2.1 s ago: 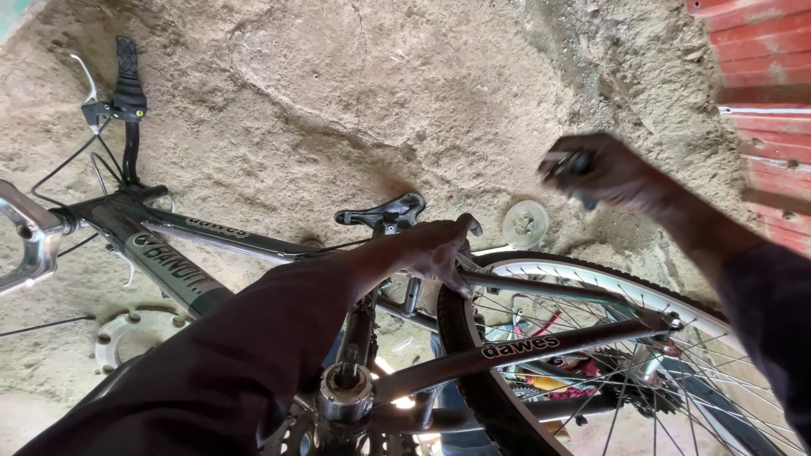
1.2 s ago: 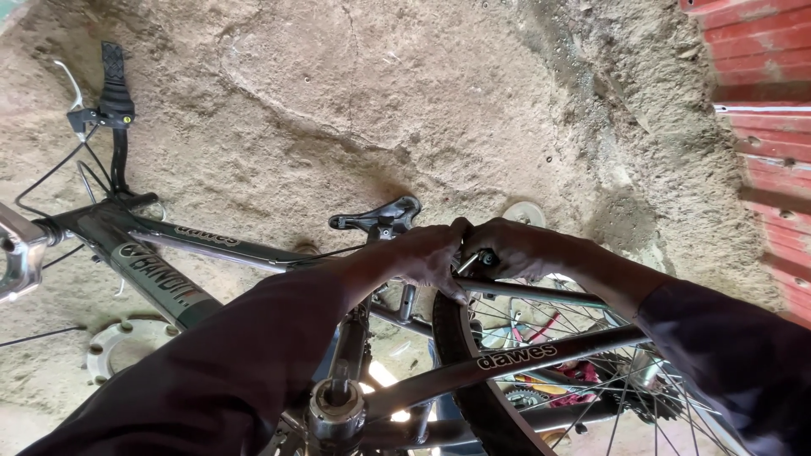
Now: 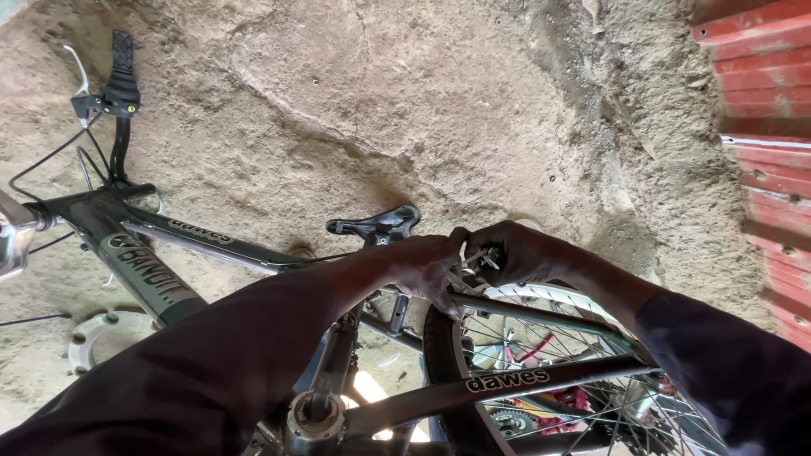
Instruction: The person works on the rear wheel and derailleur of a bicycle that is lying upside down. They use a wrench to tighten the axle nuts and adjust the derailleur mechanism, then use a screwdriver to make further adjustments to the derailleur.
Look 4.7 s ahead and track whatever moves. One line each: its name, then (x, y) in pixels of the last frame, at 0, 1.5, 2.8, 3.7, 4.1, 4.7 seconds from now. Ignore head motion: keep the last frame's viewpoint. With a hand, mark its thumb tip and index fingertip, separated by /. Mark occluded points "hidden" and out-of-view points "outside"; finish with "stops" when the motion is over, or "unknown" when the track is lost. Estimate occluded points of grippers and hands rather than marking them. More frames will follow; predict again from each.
folding hex key multi-tool: (489, 257) (491, 264) (492, 268) (498, 302) hidden hidden
left hand: (463, 299)/(460, 259) (449, 257)/(450, 247) (445, 276)/(463, 270) (451, 283)/(455, 280) (456, 287)/(456, 285) (449, 291)/(453, 289)
right hand: (483, 278)/(474, 268) (476, 281)/(476, 272) (467, 286)/(468, 282) (481, 318)/(470, 304) (461, 304)/(469, 308) (458, 304)/(464, 303)

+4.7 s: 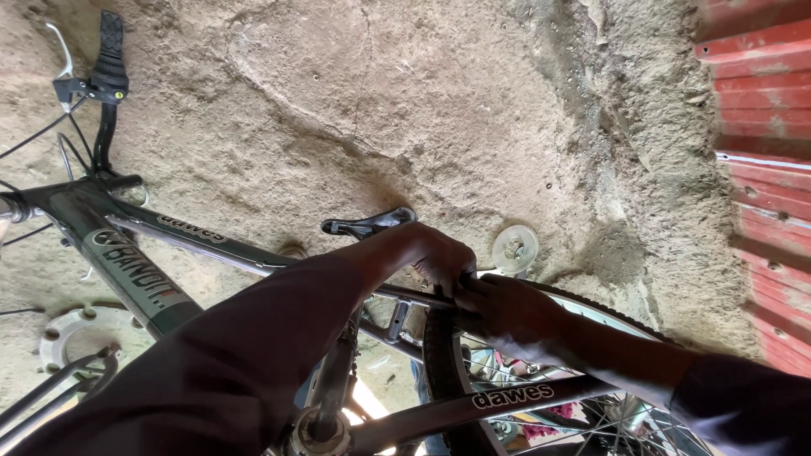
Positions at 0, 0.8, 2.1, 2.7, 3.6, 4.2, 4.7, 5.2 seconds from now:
folding hex key multi-tool: hidden hidden hidden (510, 343) (581, 249) outside hidden hidden
black brake pad with metal stud: hidden hidden (485, 280) (464, 268) (517, 198) (515, 384) hidden hidden
left hand: (449, 300)/(452, 298) (465, 298)/(459, 292) (469, 289)/(475, 289) (474, 259)/(473, 266) (509, 178)/(535, 168) (505, 377)/(541, 279) unknown
right hand: (458, 315)/(464, 313) (457, 315)/(466, 323) (468, 326)/(441, 311) (485, 343)/(484, 337) (536, 225)/(534, 223) outside/(647, 380) unknown

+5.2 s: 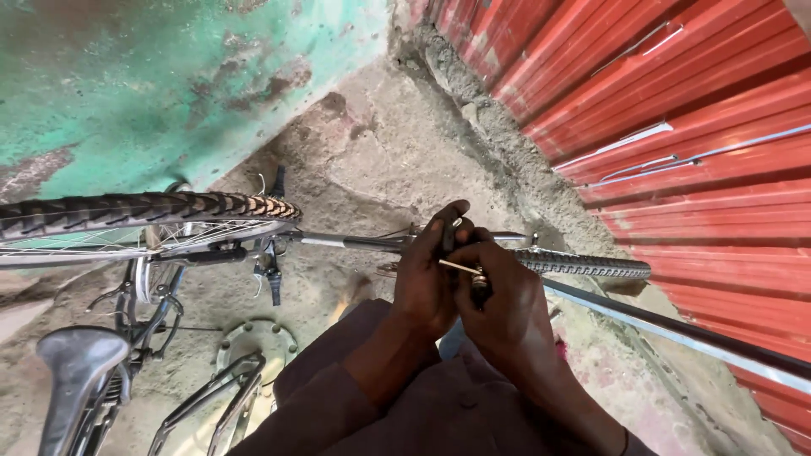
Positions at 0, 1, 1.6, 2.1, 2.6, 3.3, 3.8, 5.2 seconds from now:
folding hex key multi-tool: (478, 281) (486, 289) (511, 270) (504, 278) (507, 266) (464, 295) (504, 250) (484, 160)
black brake pad with metal stud: (450, 237) (448, 234) (434, 232) (449, 235) (448, 236) (440, 230) (454, 219) (458, 146)
left hand: (438, 223)/(464, 207) (439, 212)/(480, 189) (418, 221)/(457, 184) (431, 225)/(463, 194) (438, 227)/(466, 195) (423, 222)/(457, 193) (447, 206)/(472, 190) (452, 146)/(460, 138)
right hand: (462, 278)/(448, 259) (445, 268)/(459, 260) (467, 253)/(465, 251) (471, 244)/(462, 258) (455, 253)/(464, 236) (429, 292)/(447, 265) (485, 262)/(505, 224) (498, 176)/(497, 177)

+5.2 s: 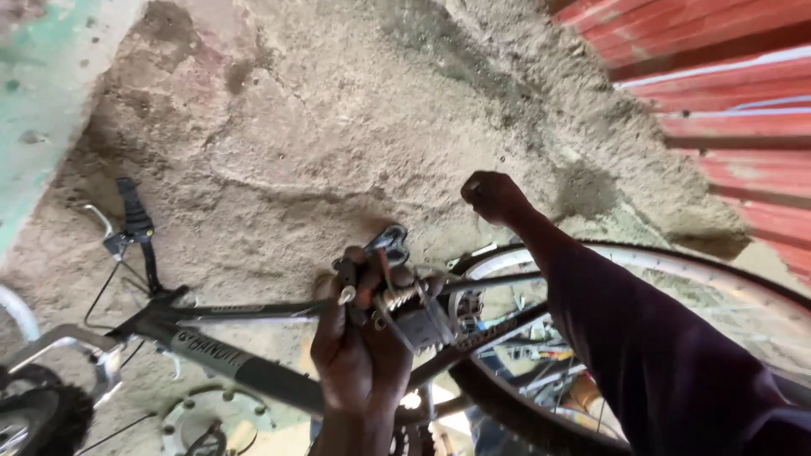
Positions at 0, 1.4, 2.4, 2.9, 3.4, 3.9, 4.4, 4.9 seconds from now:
folding hex key multi-tool: (418, 317) outside (431, 367) (423, 368) outside outside outside outside
black brake pad with metal stud: (348, 289) outside (413, 353) (404, 357) (404, 436) outside outside outside
left hand: (333, 289)/(350, 266) outside (407, 347)/(416, 347) (400, 353)/(407, 346) (393, 433)/(405, 434) outside outside outside
right hand: (465, 198)/(463, 196) outside (487, 295)/(485, 292) (473, 304)/(470, 300) outside outside outside outside

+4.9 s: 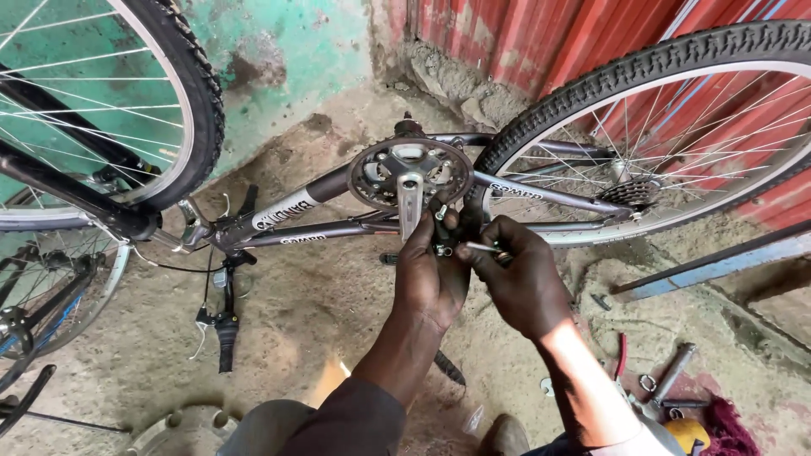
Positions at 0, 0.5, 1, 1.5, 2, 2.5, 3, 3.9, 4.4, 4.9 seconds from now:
folding hex key multi-tool: (499, 255) (486, 265) (534, 259) (542, 258) (498, 253) (491, 256) (493, 255) (497, 252) (494, 258) (491, 260)
right hand: (461, 249)/(477, 249) (464, 263)/(461, 250) (513, 232)/(507, 224) (514, 232)/(516, 222) (464, 258)/(463, 241) (463, 263)/(460, 251) (466, 265)/(465, 254) (462, 262)/(460, 244) (467, 275)/(466, 260) (470, 272)/(464, 259)

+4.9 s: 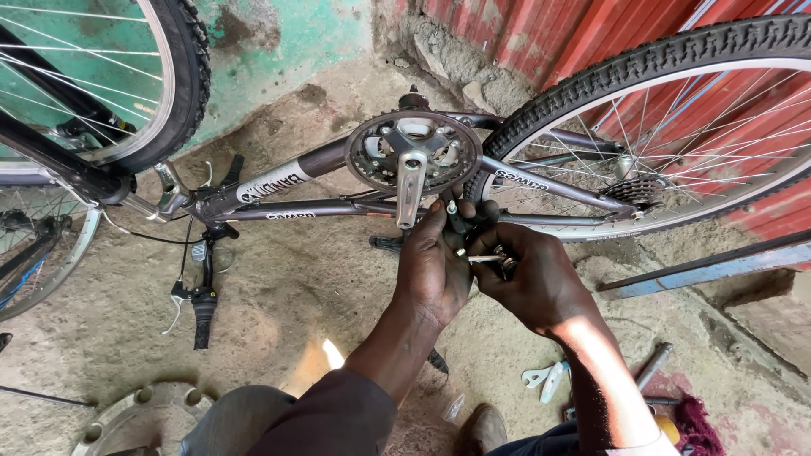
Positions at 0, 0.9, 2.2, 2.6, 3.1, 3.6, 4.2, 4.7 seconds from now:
folding hex key multi-tool: (504, 261) (499, 266) (502, 266) (502, 267) (495, 262) (542, 228) outside outside
black brake pad with metal stud: (455, 215) (447, 222) (454, 233) (452, 235) (450, 231) (500, 182) outside outside
left hand: (437, 203)/(456, 189) (429, 207)/(448, 192) (436, 214)/(451, 207) (435, 213)/(450, 206) (439, 214)/(453, 210) (480, 172)/(503, 166) outside outside
right hand: (481, 272)/(476, 258) (480, 274)/(469, 260) (477, 273)/(471, 257) (471, 270)/(468, 258) (474, 270)/(467, 255) (512, 237)/(514, 228) outside outside

